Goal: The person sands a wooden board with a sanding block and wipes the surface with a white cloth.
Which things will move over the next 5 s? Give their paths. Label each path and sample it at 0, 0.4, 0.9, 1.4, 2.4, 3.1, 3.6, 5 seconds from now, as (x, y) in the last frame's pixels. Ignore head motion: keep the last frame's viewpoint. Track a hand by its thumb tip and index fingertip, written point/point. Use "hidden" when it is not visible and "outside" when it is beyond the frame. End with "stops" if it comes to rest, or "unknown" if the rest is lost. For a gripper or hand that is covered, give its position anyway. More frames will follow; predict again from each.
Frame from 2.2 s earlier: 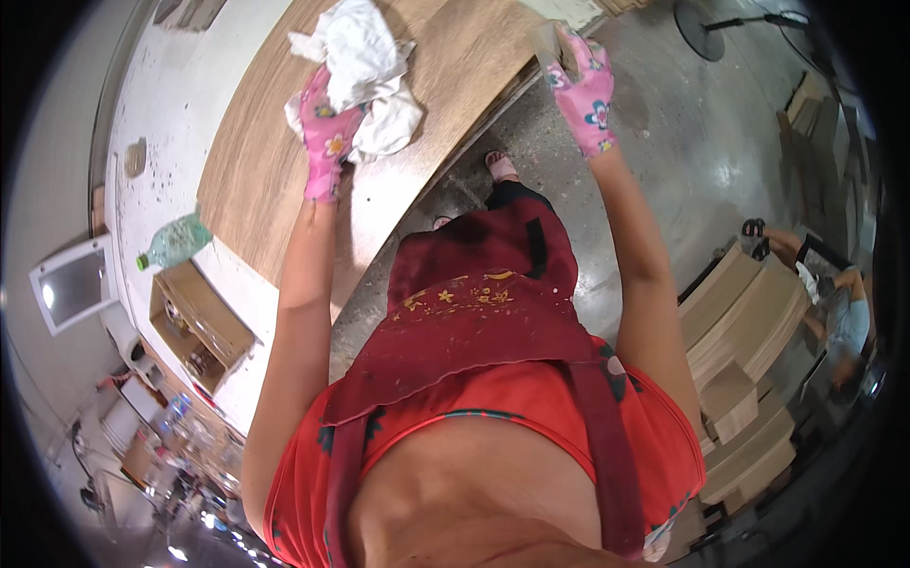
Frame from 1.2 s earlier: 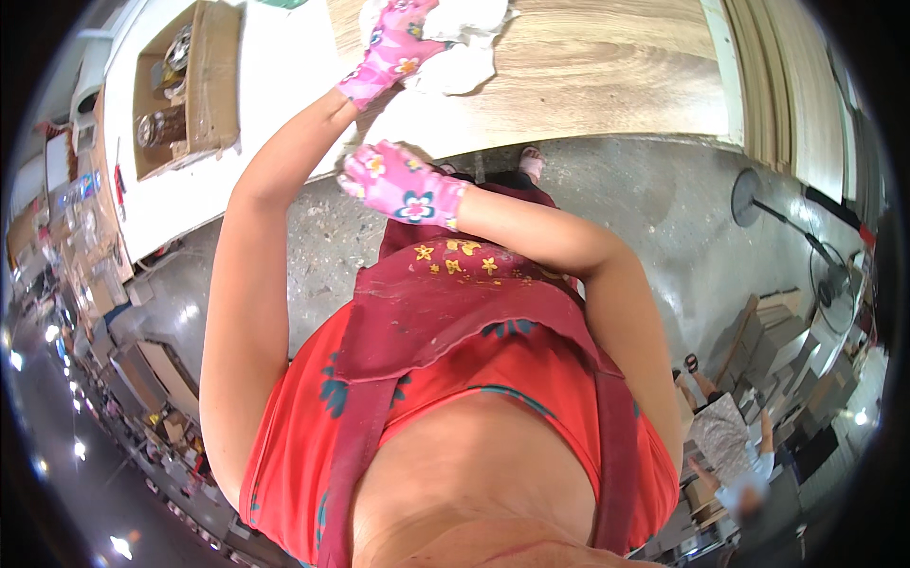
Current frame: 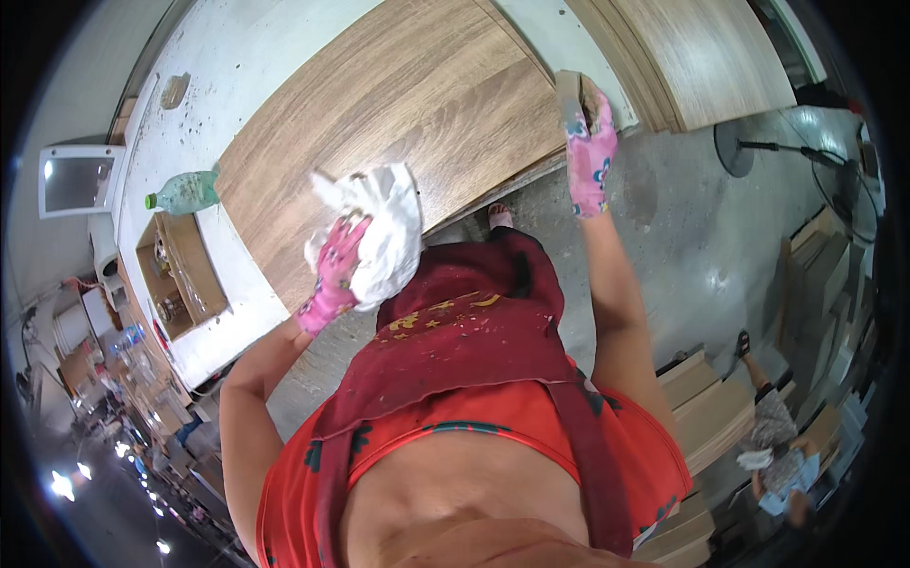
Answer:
white cloth: (378, 230) (557, 116) (590, 133) (565, 83) (280, 135) (314, 298) (307, 249) (273, 135)
sanding block: (572, 97) (610, 104) (625, 189) (438, 208) (460, 140) (455, 16) outside (755, 172)
wood-grain board: (391, 135) (391, 135) (391, 135) (331, 148) (323, 193) (307, 203) (346, 170) (502, 61)
left hand: (371, 255)/(368, 237) (544, 167)/(564, 109) (591, 135)/(609, 97) (564, 84)/(563, 54) (278, 134)/(253, 129) (346, 329)/(305, 310) (303, 256)/(292, 244) (270, 156)/(269, 135)
right hand: (571, 110)/(588, 87) (611, 118)/(599, 104) (620, 202)/(630, 171) (455, 211)/(425, 190) (455, 142)/(456, 119) (444, 1)/outside outside (762, 185)/(764, 164)

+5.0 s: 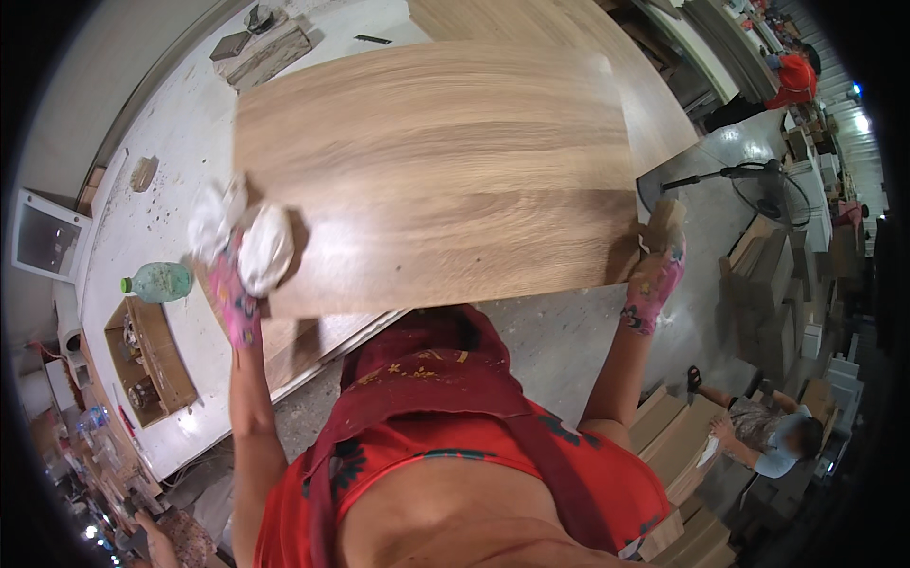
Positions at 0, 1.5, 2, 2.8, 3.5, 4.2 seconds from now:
white cloth: (245, 233) (591, 180) (311, 164) (304, 162) (399, 216) (346, 187)
sanding block: (664, 227) (666, 179) (314, 226) (216, 302) (286, 163) (415, 84)
wood-grain board: (441, 177) (511, 43) stops
wood-grain board: (306, 345) (306, 345) (276, 286) (283, 295) (309, 256) (342, 251)
left hand: (242, 252)/(241, 232) (581, 219)/(574, 162) (334, 181)/(322, 180) (347, 235)/(329, 220) (386, 235)/(384, 194) (334, 213)/(318, 185)
right hand: (671, 236)/(672, 217) (609, 179)/(627, 174) (315, 235)/(307, 200) (221, 306)/(217, 299) (288, 163)/(282, 156) (417, 85)/(416, 75)

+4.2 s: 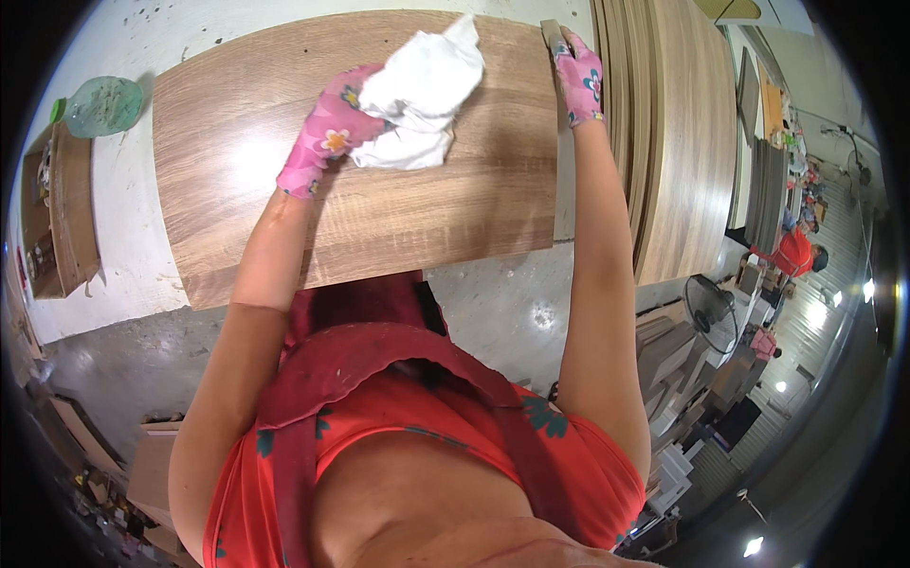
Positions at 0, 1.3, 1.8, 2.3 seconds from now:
white cloth: (421, 97) (374, 87) (243, 70) (237, 118)
sanding block: (555, 40) (342, 284) (543, 242) (426, 267)
left hand: (389, 121)/(383, 69) (354, 94)/(347, 50) (214, 111)/(201, 69) (219, 133)/(202, 87)
right hand: (559, 44)/(561, 31) (382, 279)/(373, 260) (535, 249)/(560, 241) (440, 283)/(432, 267)

